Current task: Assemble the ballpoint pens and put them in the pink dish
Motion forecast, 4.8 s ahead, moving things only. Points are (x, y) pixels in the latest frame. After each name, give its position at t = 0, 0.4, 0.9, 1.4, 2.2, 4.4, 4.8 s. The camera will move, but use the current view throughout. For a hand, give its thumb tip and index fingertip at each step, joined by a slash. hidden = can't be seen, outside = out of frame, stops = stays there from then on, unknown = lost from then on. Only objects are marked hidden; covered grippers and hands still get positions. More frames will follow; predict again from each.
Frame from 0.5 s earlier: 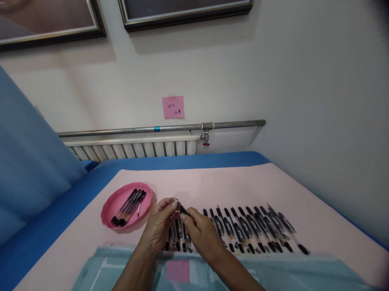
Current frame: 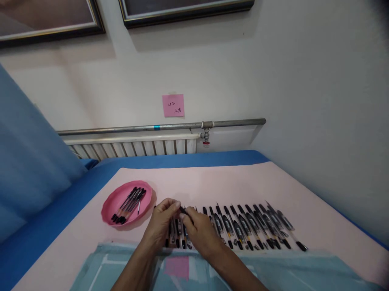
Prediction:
clear pen barrel with black grip: (185, 213) (184, 213) (183, 214) (182, 214) (178, 213) (180, 207) (172, 215)
small silver pen tip: (179, 205) (177, 206) hidden hidden hidden (170, 191) (162, 203)
left hand: (179, 202)/(178, 206) (177, 200)/(179, 202) (177, 203)/(179, 206) (178, 203)/(179, 207) (171, 199)/(171, 199) unknown
right hand: (183, 213)/(183, 222) (182, 214)/(184, 224) (179, 214)/(179, 224) (177, 216)/(176, 221) (182, 215)/(181, 223) (182, 211)/(186, 217) (177, 219)/(177, 228)

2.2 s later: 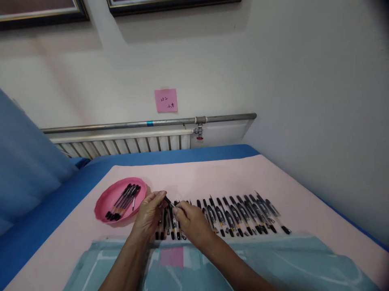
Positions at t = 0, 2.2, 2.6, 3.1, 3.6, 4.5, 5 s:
small silver pen tip: hidden (164, 185) (156, 197) hidden hidden hidden hidden
clear pen cap with black clip: hidden hidden (149, 192) (155, 193) (163, 191) hidden hidden
clear pen barrel with black grip: (157, 222) (157, 222) (157, 222) (157, 222) (157, 222) (157, 222) (148, 221)

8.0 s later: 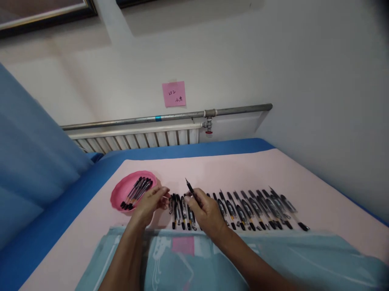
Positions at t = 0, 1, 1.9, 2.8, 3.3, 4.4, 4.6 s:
clear pen barrel with black grip: (194, 195) (193, 199) (183, 201) stops
left hand: (169, 189)/(170, 193) (168, 210)/(166, 214) (174, 192)/(174, 189) (177, 189)/(178, 193) (179, 191)/(179, 194) (179, 192)/(179, 194) (179, 191)/(181, 191)
right hand: (188, 196)/(186, 200) (187, 198)/(191, 207) (183, 203)/(185, 212) stops

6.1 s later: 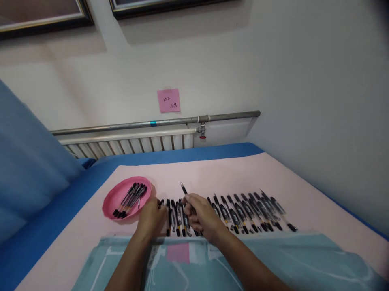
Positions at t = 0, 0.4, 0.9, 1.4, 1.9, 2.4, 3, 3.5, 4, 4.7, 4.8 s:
clear pen barrel with black grip: (188, 199) (176, 207) (178, 207) (180, 207) (178, 206) (175, 199) hidden hidden hidden hidden hidden
small silver pen tip: (182, 184) (169, 199) (171, 200) hidden hidden hidden hidden hidden hidden hidden hidden
clear pen cap with black clip: (160, 205) (163, 193) (164, 194) (172, 197) (167, 194) (166, 188) hidden hidden hidden hidden hidden
clear pen barrel with black grip: (168, 218) (168, 218) (168, 218) (168, 218) (168, 218) (168, 218) (168, 218) (168, 218) (167, 217) (189, 202) (192, 199)
left hand: (166, 203)/(164, 205) (163, 192)/(162, 191) (164, 193)/(163, 191) (173, 196)/(173, 193) (167, 193)/(166, 193) (172, 192)/(173, 190) unknown
right hand: (185, 195)/(183, 202) (176, 210)/(179, 220) (177, 209)/(181, 220) (178, 208)/(180, 216) (180, 211)/(180, 216) (177, 209)/(173, 207) (181, 210)/(178, 210) (182, 209)/(179, 209) (182, 209)/(180, 210) (185, 198)/(185, 206) (188, 196)/(187, 203)

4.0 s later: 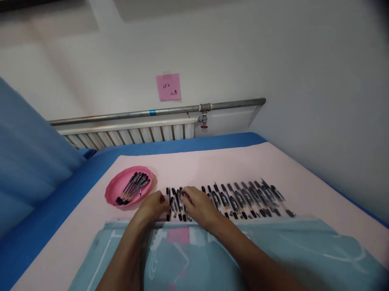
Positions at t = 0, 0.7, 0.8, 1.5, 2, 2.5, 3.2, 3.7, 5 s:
clear pen barrel with black grip: (168, 204) (190, 188) (193, 186) (189, 190) (175, 199) (177, 199) stops
thin black ink refill: (171, 203) (169, 205) (169, 206) (163, 189) (156, 178) (156, 178) (157, 179) stops
left hand: (166, 206)/(164, 203) (181, 200)/(180, 202) (175, 198)/(172, 201) (163, 197)/(162, 202) (160, 180)/(159, 183) (161, 181)/(160, 183) (162, 181)/(160, 185) stops
right hand: (183, 197)/(181, 197) (186, 186)/(185, 193) (189, 184)/(188, 190) (186, 190)/(185, 193) (178, 203)/(177, 208) (178, 201)/(179, 207) (179, 200)/(179, 205) stops

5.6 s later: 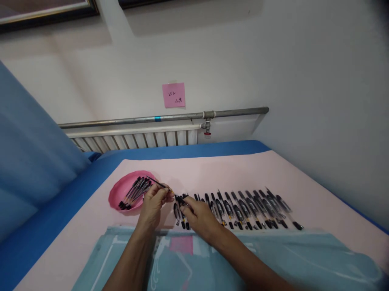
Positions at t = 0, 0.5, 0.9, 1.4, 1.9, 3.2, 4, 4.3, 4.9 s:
clear pen barrel with black grip: (185, 204) (185, 204) (185, 205) (193, 198) (194, 199) (184, 205) stops
thin black ink refill: (160, 185) (162, 187) (164, 186) (181, 180) (181, 182) hidden hidden hidden hidden
left hand: (168, 188)/(166, 187) (168, 188)/(167, 188) (172, 191)/(172, 190) (176, 202)/(172, 203) (176, 223)/(174, 222) (171, 188)/(170, 186) (181, 192)/(179, 195) (180, 192)/(180, 194) (177, 189)/(180, 194)
right hand: (183, 206)/(183, 211) (183, 207)/(184, 212) (184, 206)/(183, 210) (187, 199)/(188, 202) (188, 198)/(189, 203) (182, 207)/(184, 213) (187, 205)/(186, 209) (182, 206)/(184, 211) (183, 205)/(183, 210)

